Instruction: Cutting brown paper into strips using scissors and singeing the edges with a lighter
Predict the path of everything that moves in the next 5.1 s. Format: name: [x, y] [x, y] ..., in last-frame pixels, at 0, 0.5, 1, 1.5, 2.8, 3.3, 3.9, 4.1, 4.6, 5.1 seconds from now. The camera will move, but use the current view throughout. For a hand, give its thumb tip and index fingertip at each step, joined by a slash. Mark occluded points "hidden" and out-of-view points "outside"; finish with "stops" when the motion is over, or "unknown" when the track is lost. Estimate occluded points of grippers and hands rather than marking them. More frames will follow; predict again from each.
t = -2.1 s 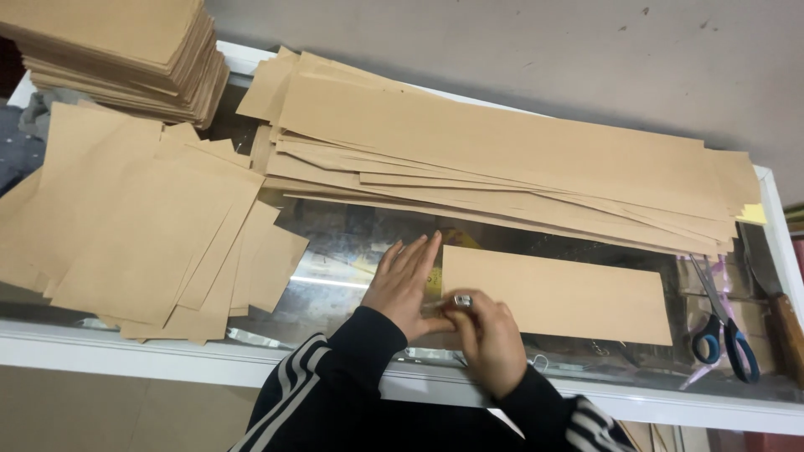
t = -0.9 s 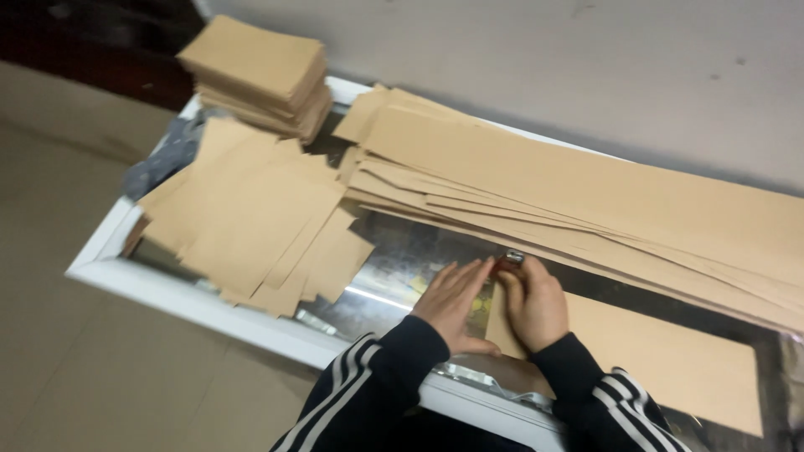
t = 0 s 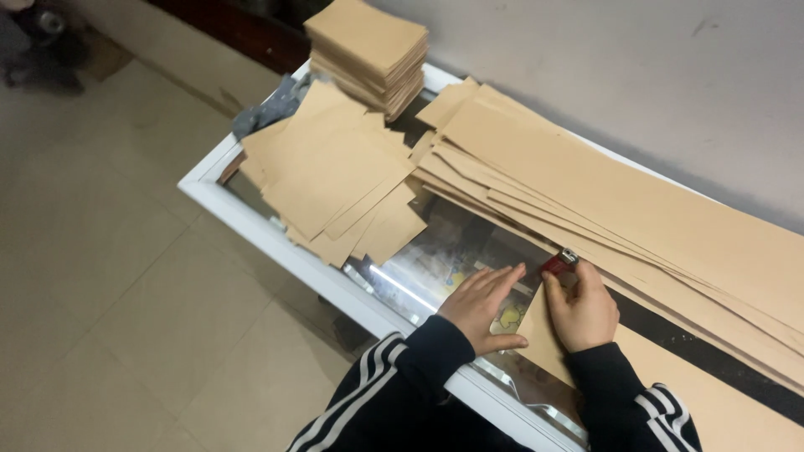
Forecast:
red lighter: [558, 262] [692, 355] outside outside outside stops
creased brown paper strip: [666, 383] [666, 383] [666, 383] [666, 383] [666, 383] [666, 383] [656, 391] [659, 387] [715, 416] [519, 263]
left hand: [526, 346]/[522, 266] [529, 337]/[535, 285] [555, 392]/[590, 363] [555, 381]/[570, 366] [553, 377]/[574, 370] [548, 373]/[572, 371] [552, 374]/[573, 371] [556, 373]/[574, 371] [553, 385]/[595, 368] unknown
right hand: [546, 279]/[565, 270] [669, 352]/[695, 348] outside outside outside outside outside outside outside [482, 258]/[460, 243]

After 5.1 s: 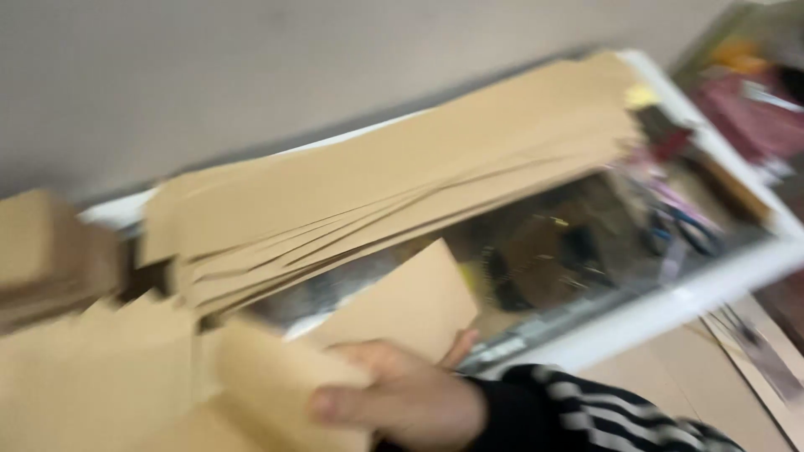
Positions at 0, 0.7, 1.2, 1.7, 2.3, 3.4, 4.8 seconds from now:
black and blue scissors: [675, 216] [675, 216] [675, 216] [658, 220] [654, 296] [503, 338] [504, 334]
creased brown paper strip: [352, 345] [418, 280] [413, 275] [387, 289] [437, 262] [440, 271] [441, 272]
right hand: [319, 387]/[294, 375] [619, 196]/[605, 174] [622, 244]/[614, 237] [657, 249]/[664, 226] [674, 300]/[640, 287] [524, 349]/[497, 352] [528, 349]/[496, 348]

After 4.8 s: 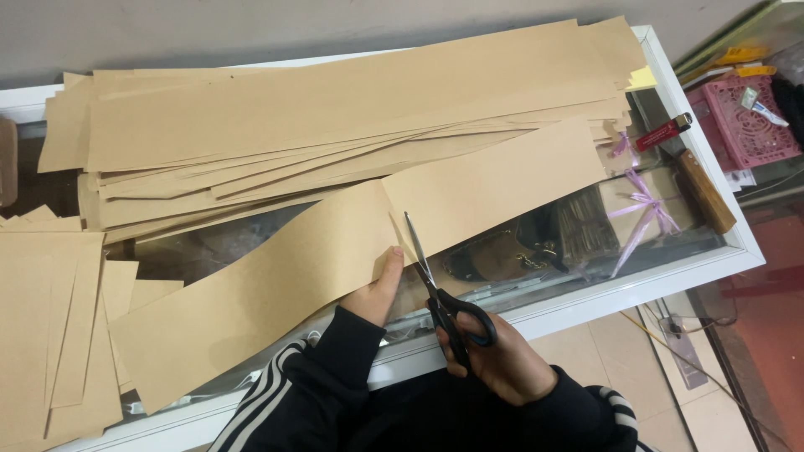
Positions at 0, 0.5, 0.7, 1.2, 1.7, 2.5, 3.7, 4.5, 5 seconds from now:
black and blue scissors: [438, 299] [438, 299] [439, 300] [439, 302] [440, 303] [428, 278] [421, 264] stops
left hand: [397, 250]/[394, 246] [396, 249]/[397, 249] [396, 250]/[392, 245] [395, 249]/[387, 241] [394, 249]/[387, 244] [396, 259]/[400, 258] [390, 261]/[393, 276] [393, 255]/[393, 276] [391, 256]/[382, 280]
right hand: [460, 317]/[429, 312] [456, 320]/[431, 311] [456, 325]/[434, 315] [454, 329]/[432, 309] [453, 331]/[433, 311] [446, 297]/[429, 298] [439, 281]/[418, 283] [439, 290]/[430, 296] [441, 290]/[434, 298]

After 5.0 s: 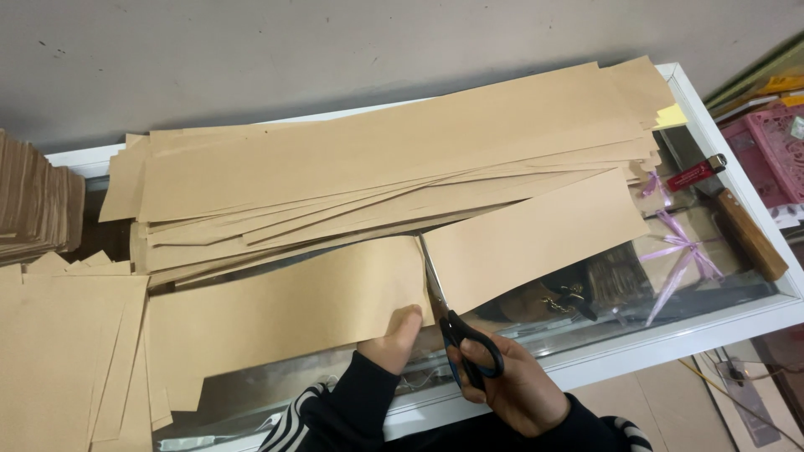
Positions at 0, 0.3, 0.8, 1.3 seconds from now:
black and blue scissors: [447, 316] [451, 319] [455, 322] [465, 316]
creased brown paper strip: [408, 279] [409, 281] [408, 281] [296, 310]
right hand: [463, 346]/[457, 352] [468, 343]/[446, 336] [467, 348]/[457, 350] [473, 343]/[462, 326]

